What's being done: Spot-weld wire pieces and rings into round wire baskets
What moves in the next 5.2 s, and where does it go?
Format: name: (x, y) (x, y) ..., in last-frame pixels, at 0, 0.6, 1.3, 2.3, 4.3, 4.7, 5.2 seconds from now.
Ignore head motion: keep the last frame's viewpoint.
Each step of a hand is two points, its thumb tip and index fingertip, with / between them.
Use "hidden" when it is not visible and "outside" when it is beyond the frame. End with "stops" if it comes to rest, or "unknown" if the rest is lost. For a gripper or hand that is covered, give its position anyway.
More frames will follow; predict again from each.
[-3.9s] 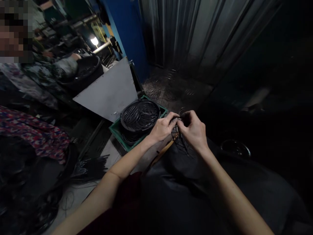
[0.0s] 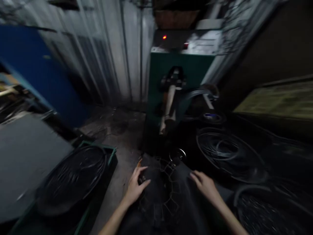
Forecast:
round wire basket frame: (159, 189) (167, 174) (167, 193) (171, 187) (173, 193) stops
large thin wire ring: hidden hidden (196, 192) (173, 186) (174, 191) stops
left hand: (151, 178)/(149, 167) (154, 176)/(152, 173) (140, 163)/(150, 160) (146, 186)/(147, 166) (91, 161)/(87, 159) (80, 164)/(76, 166) (74, 161)/(75, 161)
right hand: (192, 169)/(193, 172) (203, 90)/(205, 91) (205, 163)/(205, 160) (191, 178)/(187, 169) unknown

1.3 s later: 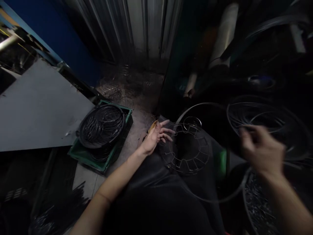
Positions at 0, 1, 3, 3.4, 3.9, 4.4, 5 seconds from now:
large thin wire ring: (211, 152) (185, 145) (185, 149) stops
round wire grate: hidden hidden hidden (105, 125) (104, 120) (192, 159) (188, 152)
left hand: (159, 122)/(169, 121) (160, 143)/(162, 127) (109, 119)/(104, 117) (100, 120)/(96, 121) (93, 116)/(95, 116) (175, 142)/(171, 133) (172, 138)/(173, 130)
right hand: (237, 129)/(236, 126) (208, 141)/(204, 133) unknown

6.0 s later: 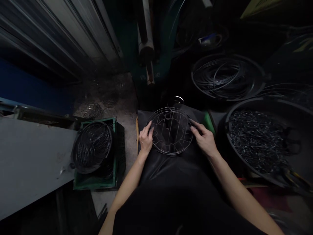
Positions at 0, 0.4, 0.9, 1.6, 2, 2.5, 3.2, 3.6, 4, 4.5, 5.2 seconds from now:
round wire basket frame: (171, 131) (172, 131) (171, 131) (165, 132) (165, 118) (171, 126) (170, 123) (170, 123) (171, 123) (168, 116) (162, 102)
large thin wire ring: (171, 131) (172, 131) (172, 130) (165, 128) (164, 114) (171, 122) (170, 119) (170, 120) (171, 120) (167, 113) (161, 99)
round wire grate: (171, 132) (172, 132) (171, 132) (166, 140) (168, 126) (173, 131) (171, 129) (171, 129) (170, 129) (165, 122) (158, 104)
small bent wire piece: hidden hidden hidden hidden hidden hidden hidden (225, 129) (184, 128) (167, 117) (157, 103)
left hand: (153, 128)/(152, 122) (152, 129)/(151, 123) (151, 130)/(150, 124) (159, 134)/(150, 104) (157, 134)/(150, 106) (168, 134)/(160, 111) (160, 128)/(157, 111) (156, 129)/(158, 112) (157, 130)/(159, 115) (155, 124)/(159, 110) (148, 111)/(152, 98)
right hand: (192, 127)/(189, 120) (192, 126)/(190, 121) (190, 127)/(190, 121) (191, 135)/(185, 128) unknown

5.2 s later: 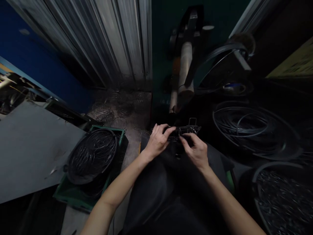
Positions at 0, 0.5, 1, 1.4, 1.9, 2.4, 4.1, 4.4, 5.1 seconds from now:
round wire basket frame: (181, 133) (181, 126) (181, 123) (180, 120) (180, 118) (180, 116) (175, 118) (173, 119) (185, 151)
large thin wire ring: (181, 130) (181, 122) (181, 120) (180, 116) (180, 115) (180, 114) (176, 114) (174, 115) (186, 148)
round wire grate: (180, 137) (179, 129) (179, 127) (179, 123) (179, 122) (179, 120) (175, 123) (173, 124) (184, 158)
small bent wire piece: (179, 135) (178, 128) (177, 126) (177, 123) (177, 123) (177, 122) hidden hidden hidden
left hand: (166, 139)/(175, 128) (165, 132)/(174, 122) (165, 131)/(172, 120) (165, 128)/(171, 118) (169, 125)/(171, 115) (167, 124)/(170, 114) (167, 129)/(160, 114) (162, 128)/(157, 119) (174, 153)/(177, 137)
right hand: (181, 137)/(181, 137) (181, 129)/(180, 129) (180, 127)/(180, 128) (179, 125)/(179, 124) (179, 123)/(179, 122) (178, 121)/(178, 121) (230, 146)/(231, 143) (260, 194)/(281, 205) (269, 187)/(288, 209)

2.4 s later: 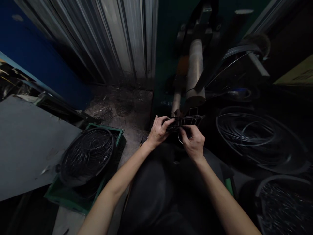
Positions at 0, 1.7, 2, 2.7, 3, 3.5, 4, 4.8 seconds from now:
round wire basket frame: (183, 123) (178, 124) (175, 124) (186, 161) (186, 159) (188, 161) (186, 161) (181, 131)
large thin wire ring: (183, 119) (179, 120) (176, 120) (188, 157) (187, 155) (189, 158) (186, 158) (181, 128)
round wire grate: (182, 126) (178, 130) (175, 130) (185, 168) (185, 167) (187, 167) (183, 166) (179, 136)
small bent wire piece: hidden hidden hidden hidden hidden (221, 179) (188, 158) (179, 135)
left hand: (169, 129)/(173, 120) (168, 134)/(162, 119) (162, 133)/(158, 123) (174, 162)/(179, 145) (174, 160)/(176, 144) (178, 166)/(183, 149) (171, 162)/(181, 151) (163, 138)/(172, 126)
right hand: (182, 128)/(181, 128) (238, 160)/(239, 155) (264, 210)/(285, 224) (273, 204)/(293, 229) (305, 213)/outside (222, 184)/(220, 182) (189, 159)/(189, 161) (181, 137)/(180, 136)

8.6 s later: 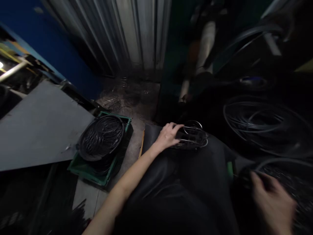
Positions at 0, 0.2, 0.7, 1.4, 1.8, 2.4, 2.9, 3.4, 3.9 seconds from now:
round wire basket frame: (189, 137) (190, 138) (191, 138) (191, 128) (188, 122) (189, 110) (190, 107) (190, 105) (187, 104)
large thin wire ring: (189, 134) (190, 135) (191, 135) (191, 125) (188, 119) (189, 107) (190, 104) (191, 102) (188, 101)
round wire grate: (188, 142) (190, 143) (190, 143) (190, 133) (186, 126) (187, 114) (188, 111) (189, 109) (186, 108)
small bent wire piece: hidden (221, 166) (218, 163) (200, 137) (188, 124) (186, 113) (185, 111) (186, 109) (186, 108)
left hand: (180, 139)/(184, 126) (180, 139)/(183, 125) (177, 144)/(182, 126) (176, 131)/(186, 117) (172, 126)/(183, 115) (172, 116)/(181, 105) (175, 112)/(181, 102) (175, 110)/(182, 101) (174, 109)/(182, 100)

